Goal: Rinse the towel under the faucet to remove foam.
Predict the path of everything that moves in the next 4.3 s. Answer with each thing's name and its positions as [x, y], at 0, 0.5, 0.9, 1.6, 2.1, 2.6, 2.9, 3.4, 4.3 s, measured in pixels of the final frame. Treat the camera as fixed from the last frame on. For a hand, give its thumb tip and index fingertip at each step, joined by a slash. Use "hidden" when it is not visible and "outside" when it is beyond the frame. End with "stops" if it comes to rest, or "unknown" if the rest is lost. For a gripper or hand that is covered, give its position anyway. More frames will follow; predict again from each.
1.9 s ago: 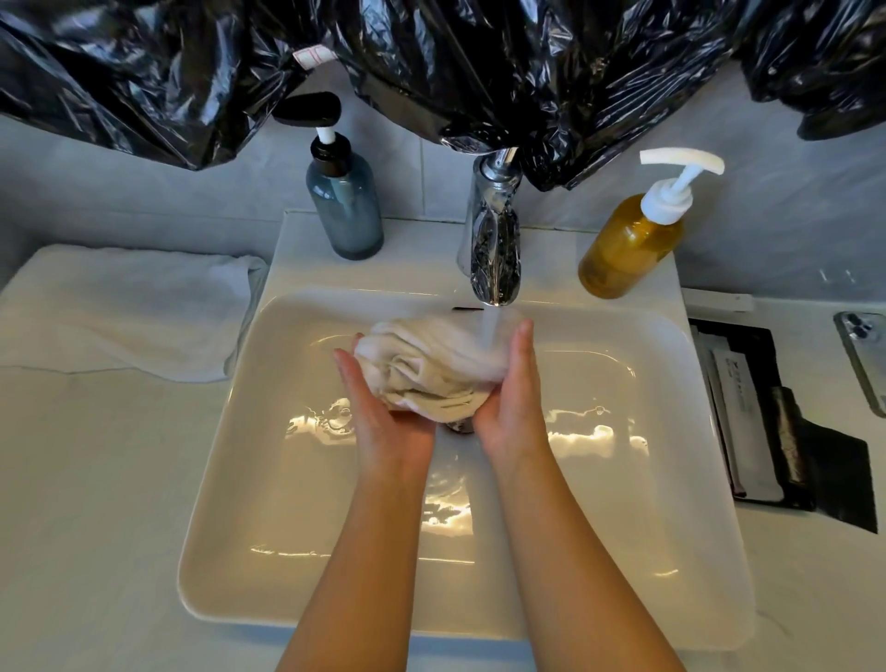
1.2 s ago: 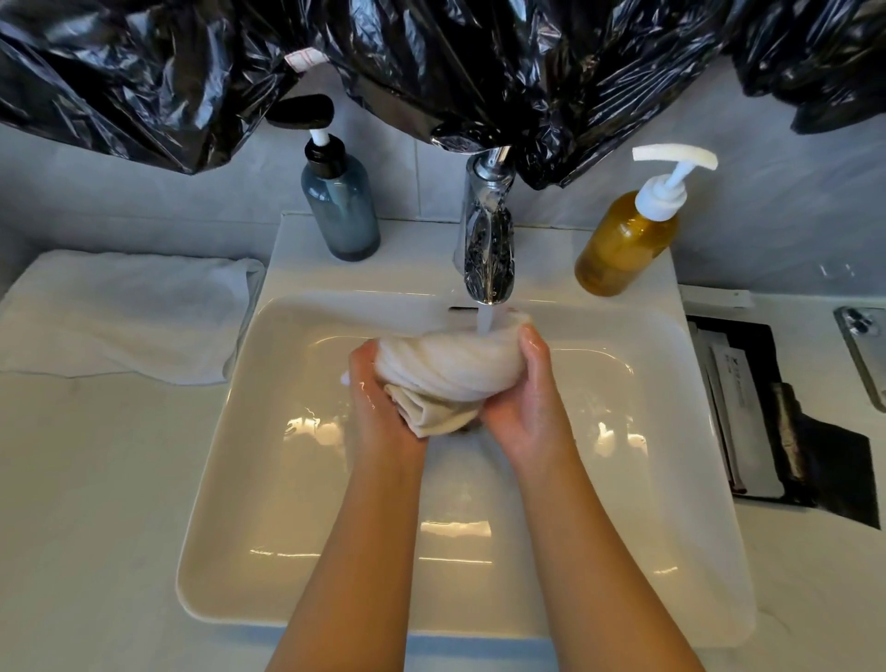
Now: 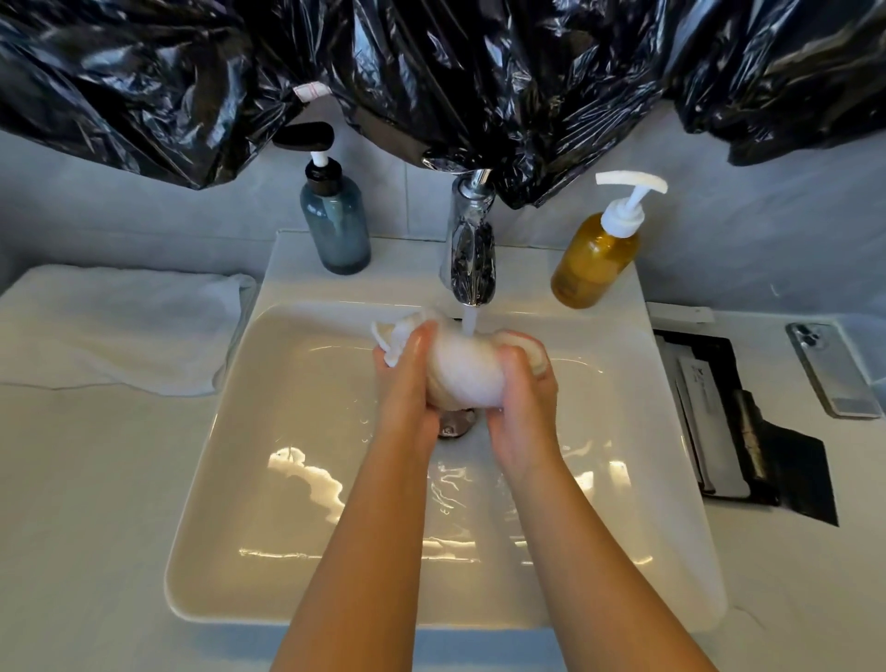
wet white towel: [461, 367] [460, 370] [454, 364] [415, 378] [428, 378] [444, 390] [457, 386] [453, 407] [460, 383]
left hand: [437, 323]/[422, 326] [441, 341]/[389, 292] [425, 328]/[408, 338] [378, 351]/[357, 345] [390, 355]/[394, 356] [450, 395]/[447, 373] [445, 367]/[442, 371] [436, 336]/[441, 334] [479, 339]/[443, 331]
right hand: [490, 354]/[487, 336] [496, 341]/[490, 333] [484, 344]/[472, 331] [458, 339]/[454, 344] [487, 324]/[468, 332] [475, 305]/[454, 322] [476, 344]/[457, 350] [455, 357]/[458, 351] [472, 350]/[474, 329]

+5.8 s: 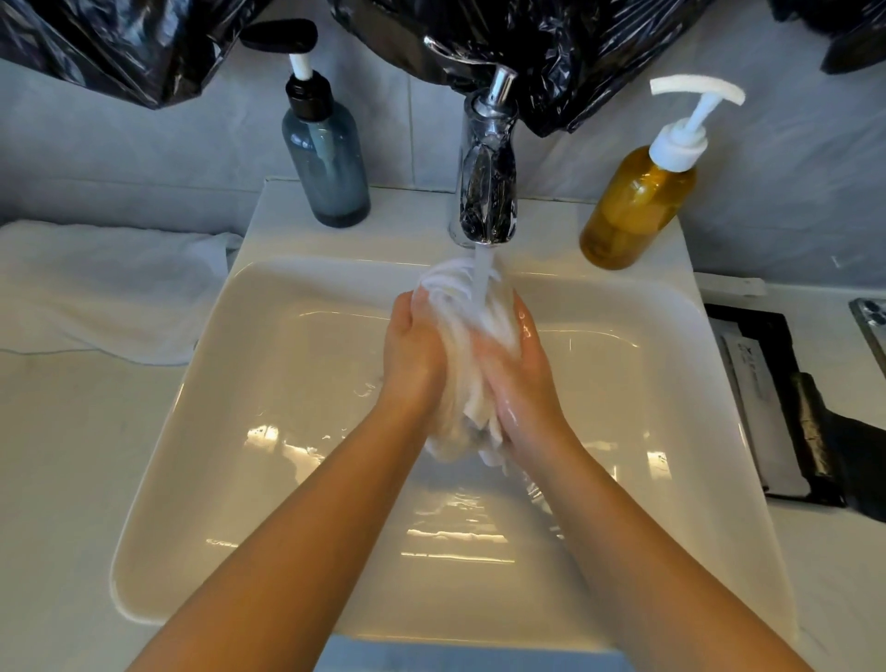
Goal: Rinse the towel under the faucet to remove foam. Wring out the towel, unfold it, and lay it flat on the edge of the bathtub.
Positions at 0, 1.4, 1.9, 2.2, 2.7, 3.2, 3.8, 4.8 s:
wet white towel: [465, 360] [485, 380] [364, 364] [331, 385] [394, 381] [421, 376] [427, 369] [434, 362]
chrome faucet lever: [467, 58] [434, 98] stops
left hand: [418, 287]/[445, 296] [464, 307]/[496, 332] [332, 329]/[344, 310] [236, 283]/[331, 285] [403, 292]/[402, 292] [415, 266]/[385, 287] [442, 259]/[429, 265] [410, 206]/[432, 204]
right hand: [463, 320]/[480, 287] [444, 162]/[411, 95] [316, 463]/[380, 350] [314, 500]/[321, 455] [357, 460]/[377, 443] [356, 452]/[397, 391] [407, 467]/[412, 427] [471, 427]/[382, 411]

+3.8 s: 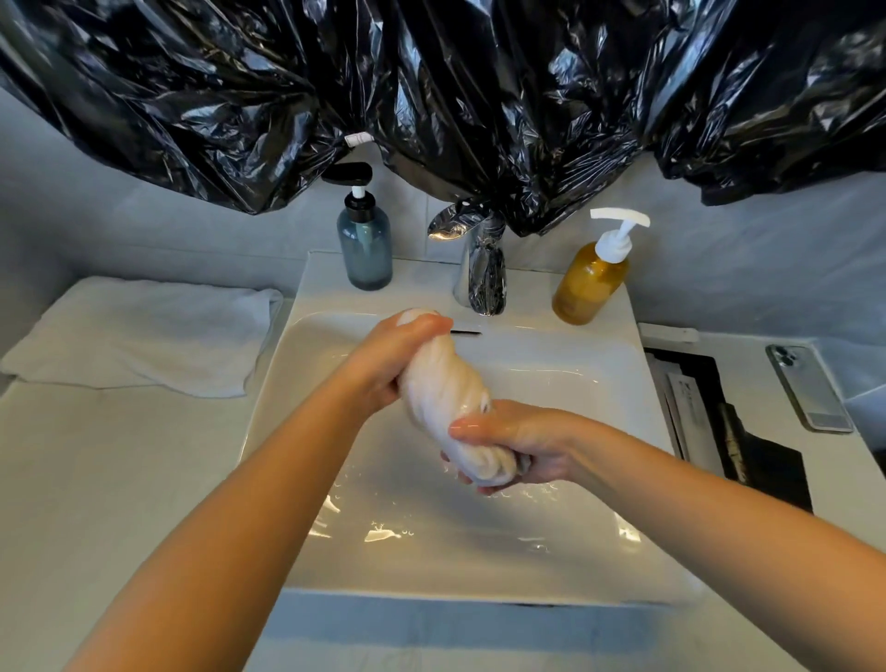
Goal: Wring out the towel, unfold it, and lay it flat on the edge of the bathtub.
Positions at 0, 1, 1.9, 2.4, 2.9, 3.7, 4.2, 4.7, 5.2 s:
wet white towel: [448, 399] [460, 394] [445, 415] [413, 426] [347, 273] outside outside outside outside
left hand: [456, 324]/[446, 327] [450, 307]/[455, 295] [440, 332]/[434, 355] [393, 351]/[401, 357] [291, 203]/[328, 189] outside outside outside outside
right hand: [447, 455]/[437, 439] [486, 428]/[426, 425] [418, 459]/[432, 439] [384, 465]/[417, 440] [358, 302]/[337, 326] outside outside outside outside

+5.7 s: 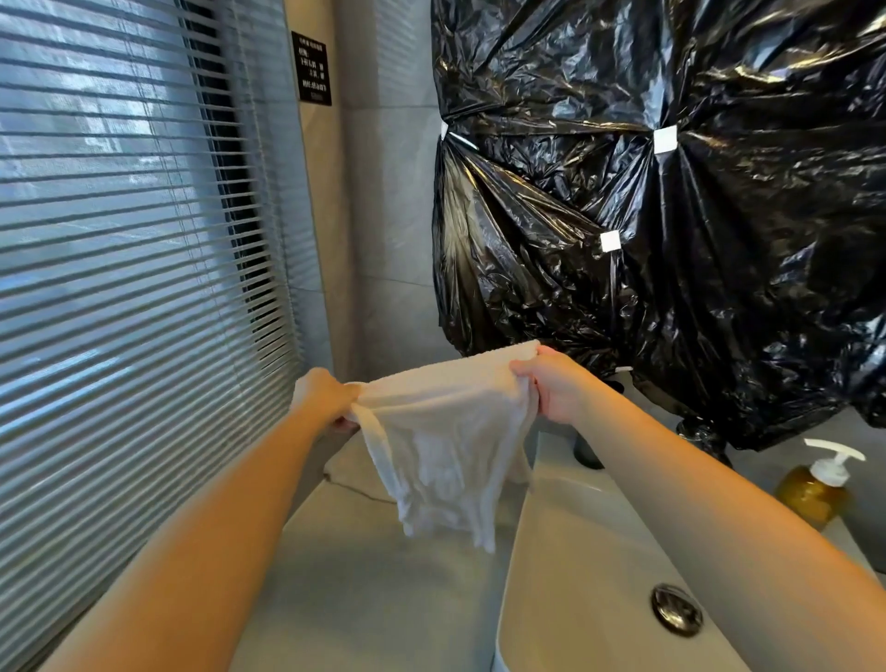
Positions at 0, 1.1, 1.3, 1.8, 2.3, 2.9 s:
wet white towel: [446, 436] [424, 486] [434, 481] [386, 487] [373, 539] [371, 558]
left hand: [352, 395]/[347, 407] [292, 413]/[294, 413] [304, 404]/[311, 398] [267, 357]/[273, 366] [281, 474]/[289, 467] [377, 564]/[349, 527]
right hand: [508, 369]/[504, 357] [518, 393]/[521, 382] [536, 422]/[537, 437] [478, 410]/[491, 428] [453, 519]/[466, 534] [394, 615]/[402, 564]

